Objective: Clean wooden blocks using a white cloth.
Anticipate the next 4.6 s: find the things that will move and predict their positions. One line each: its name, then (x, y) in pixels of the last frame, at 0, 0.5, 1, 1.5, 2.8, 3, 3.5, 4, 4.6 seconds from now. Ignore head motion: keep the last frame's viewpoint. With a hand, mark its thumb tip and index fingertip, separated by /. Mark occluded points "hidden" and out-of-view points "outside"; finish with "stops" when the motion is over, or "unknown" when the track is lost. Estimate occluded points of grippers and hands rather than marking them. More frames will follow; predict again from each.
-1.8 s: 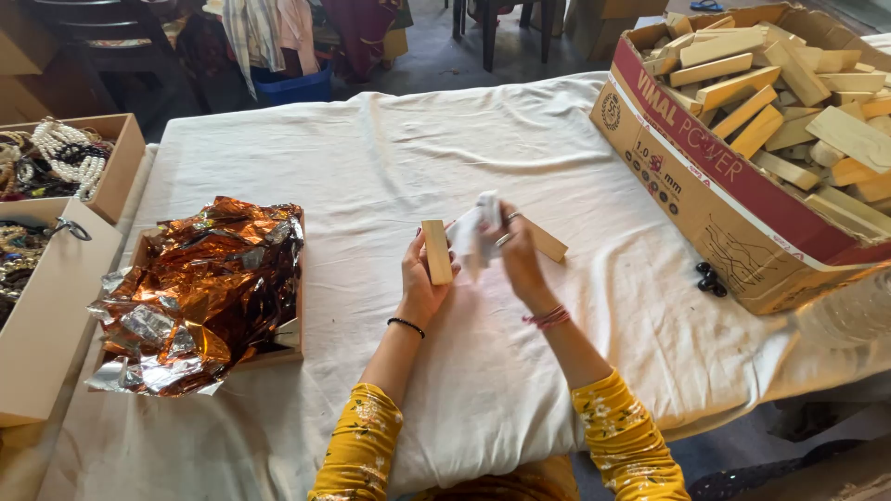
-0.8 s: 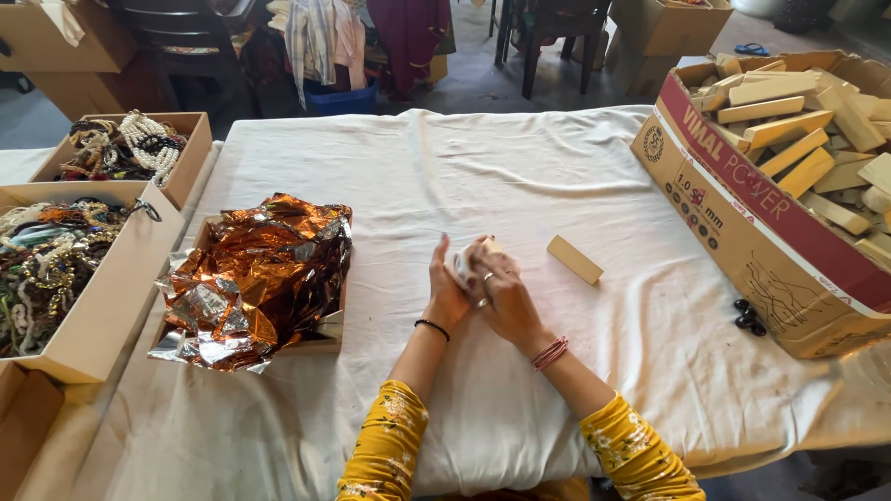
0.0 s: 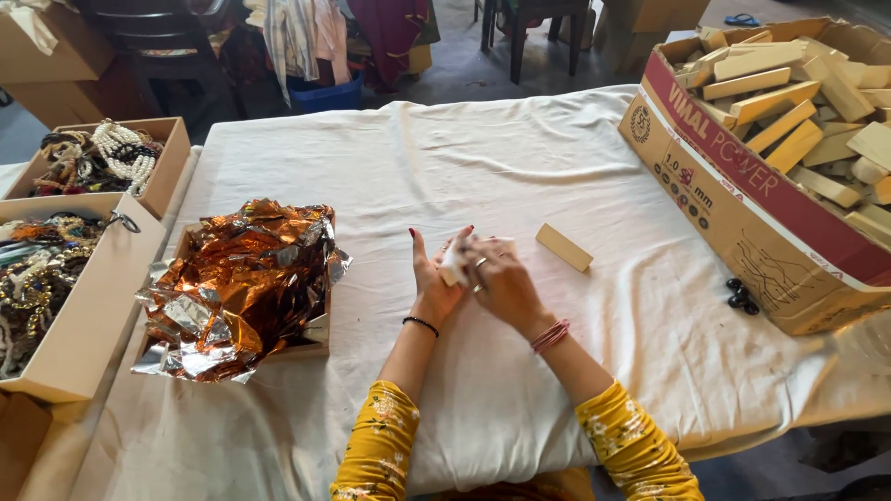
light wooden block: (459, 266) (460, 267) (464, 268) (465, 268) (469, 247) (470, 256) (464, 259) stops
small white cloth: (466, 253) (475, 248) (475, 250) (482, 249) (462, 259) (502, 234) (490, 237) (496, 231) (479, 239)
left hand: (408, 231)/(468, 227) (413, 230)/(471, 228) (416, 227)/(475, 230) (423, 226)/(476, 232) (436, 223)/(476, 223) (442, 224)/(480, 225) (433, 223)/(474, 222) (448, 229)/(475, 237) (460, 241)/(474, 242)
right hand: (468, 266)/(464, 250) (475, 263)/(470, 244) (484, 258)/(483, 252) (483, 255)/(492, 253) (449, 290)/(450, 279) (482, 255)/(485, 246) (484, 252)/(483, 237) (485, 253)/(481, 231) (479, 257)/(478, 234)

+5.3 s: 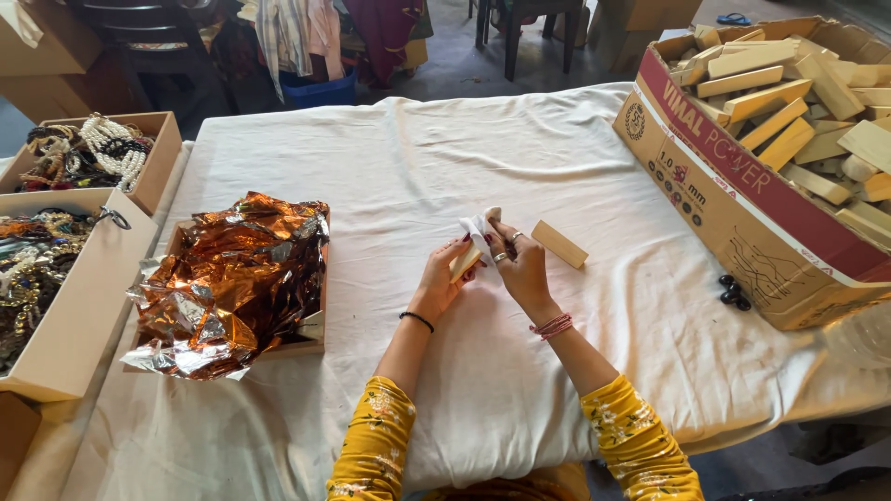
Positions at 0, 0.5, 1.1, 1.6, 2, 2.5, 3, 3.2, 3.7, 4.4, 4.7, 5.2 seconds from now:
small white cloth: (482, 234) (482, 234) (458, 241) (464, 245) (448, 260) (457, 247) (466, 237) (468, 235) (473, 231) (472, 229) (454, 241) (463, 239)
left hand: (464, 238)/(473, 243) (467, 237)/(480, 246) (451, 240)/(467, 234) (427, 224)/(469, 244) (415, 222)/(469, 226) (418, 219)/(478, 229) (408, 221)/(468, 226) (406, 222)/(464, 225) (421, 220)/(466, 229) (422, 220)/(466, 228) (406, 220)/(463, 218) (409, 219)/(469, 221)
right hand: (490, 236)/(492, 220) (490, 244)/(488, 226) (463, 257)/(471, 243) (467, 255)/(475, 246) (446, 280)/(452, 261) (462, 260)/(465, 250) (460, 258)/(470, 248) (467, 256)/(474, 245) (480, 244)/(490, 242) (486, 241)/(489, 233) (444, 283)/(441, 266) (441, 278)/(444, 265)

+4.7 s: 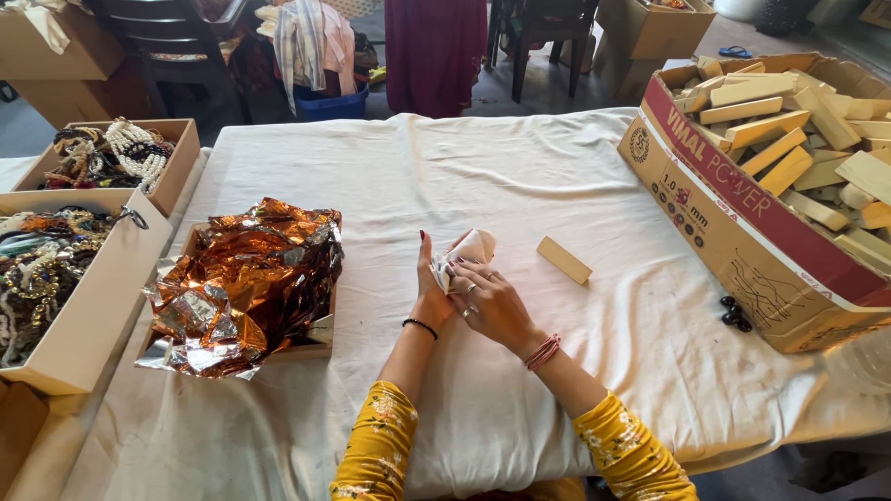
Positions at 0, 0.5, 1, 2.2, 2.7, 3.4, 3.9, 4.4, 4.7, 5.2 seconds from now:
light wooden block: hidden hidden hidden (466, 276) (463, 274) (467, 256) (463, 269) (458, 283) stops
left hand: (417, 232)/(473, 232) (421, 231)/(478, 236) (419, 234)/(478, 238) (438, 233)/(478, 247) (448, 239)/(476, 247) (421, 234)/(472, 242) (425, 232)/(479, 249) (428, 235)/(473, 244) (428, 235)/(470, 239) (446, 233)/(477, 247)
right hand: (454, 296)/(451, 278) (450, 291)/(453, 278) (458, 294)/(452, 281) (490, 265)/(482, 244) (481, 277)/(474, 263) (459, 283)/(459, 275) (449, 288)/(450, 276) (458, 290)/(457, 277) (457, 296)/(457, 271) (466, 274)/(470, 264)

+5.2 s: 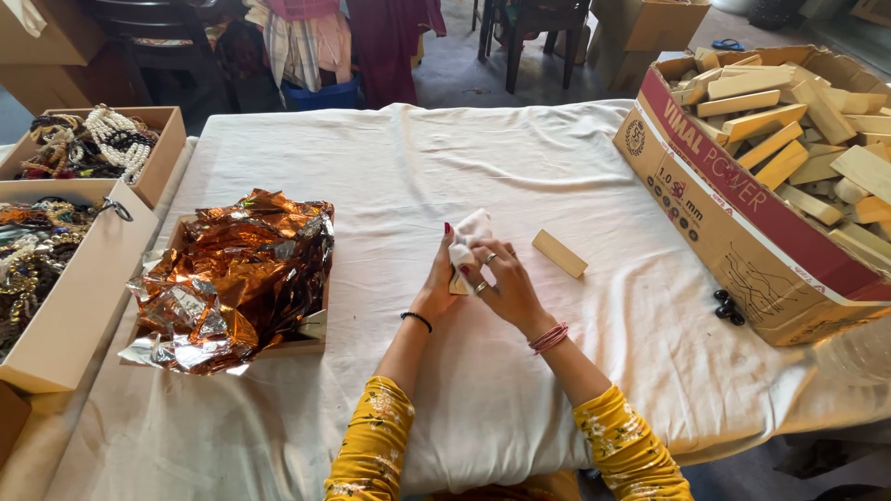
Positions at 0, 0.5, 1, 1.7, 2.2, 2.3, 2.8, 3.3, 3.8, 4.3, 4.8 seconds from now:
light wooden block: (461, 278) (458, 278) (481, 269) (464, 265) (465, 266) (457, 267) (478, 275) (484, 285) stops
small white cloth: (469, 237) (445, 244) (511, 232) (476, 247) (472, 247) (457, 248) (491, 238) (490, 245) (496, 240) (475, 262) (489, 252)
left hand: (445, 226)/(477, 241) (444, 228)/(476, 240) (489, 272)/(493, 246) (457, 249)/(473, 256) (456, 248)/(472, 254) (444, 243)/(460, 244) (475, 252)/(486, 236) (494, 269)/(499, 259) (485, 251)/(494, 252) (459, 240)/(484, 243) (476, 246)/(490, 262)
right hand: (466, 268)/(471, 258) (463, 272)/(468, 250) (534, 227)/(536, 235) (487, 265)/(482, 247) (478, 264)/(479, 252) (466, 275)/(459, 256) (496, 245)/(500, 232) (497, 242)/(501, 243) (504, 249)/(501, 240) (500, 244)/(486, 254) (498, 261)/(504, 247)

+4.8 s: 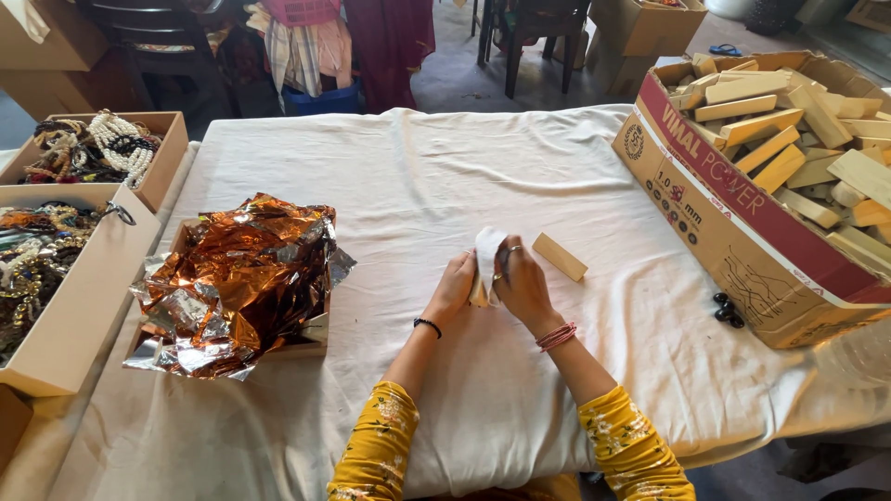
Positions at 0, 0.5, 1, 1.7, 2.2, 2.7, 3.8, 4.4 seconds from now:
light wooden block: (479, 287) (478, 281) (472, 271) (467, 261) (470, 271) (471, 274) hidden hidden
small white cloth: (489, 255) (497, 251) (488, 253) (471, 264) (478, 262) (482, 255) (478, 258) (475, 258)
left hand: (476, 249)/(490, 265) (484, 257)/(501, 251) (468, 245)/(482, 255) (452, 236)/(476, 235) (463, 239)/(483, 244) (459, 234)/(492, 251) (433, 230)/(476, 241) (424, 229)/(475, 234)
right hand: (498, 264)/(504, 249) (496, 261)/(511, 231) (492, 280)/(496, 255) (480, 276)/(470, 265) (482, 276)/(479, 262) (487, 272)/(482, 256) (466, 293)/(453, 272) (460, 290)/(449, 271)

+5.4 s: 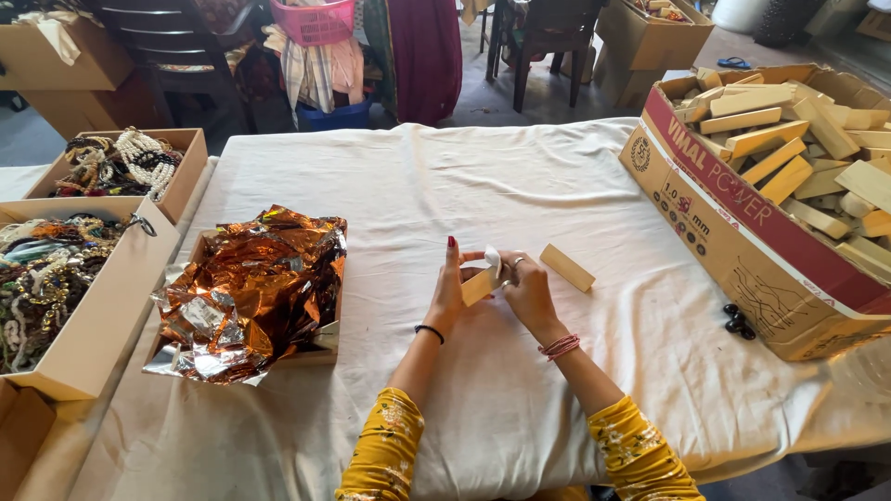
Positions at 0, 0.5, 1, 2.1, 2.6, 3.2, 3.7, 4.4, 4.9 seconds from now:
light wooden block: (480, 285) (488, 284) hidden (473, 261) (476, 262) (474, 261) (469, 254) (474, 259) (477, 268)
small white cloth: (494, 262) (501, 258) (479, 254) (478, 263) (470, 282) (472, 276) (472, 278) (481, 269) (494, 258)
left hand: (448, 241)/(485, 256) (472, 246)/(496, 268) (432, 241)/(473, 249) (458, 254)/(480, 260) (467, 254)/(478, 241) (461, 250)/(484, 251) (460, 248)/(483, 258) (465, 252)/(481, 260) (472, 256)/(481, 277)
right hand: (511, 279)/(495, 255) (512, 259)/(505, 250) (466, 288)/(459, 276) (469, 286)/(472, 275) (476, 287)/(475, 275) (478, 284)/(480, 265) (465, 292)/(470, 278) (466, 293)/(480, 263) (485, 274)/(494, 250)

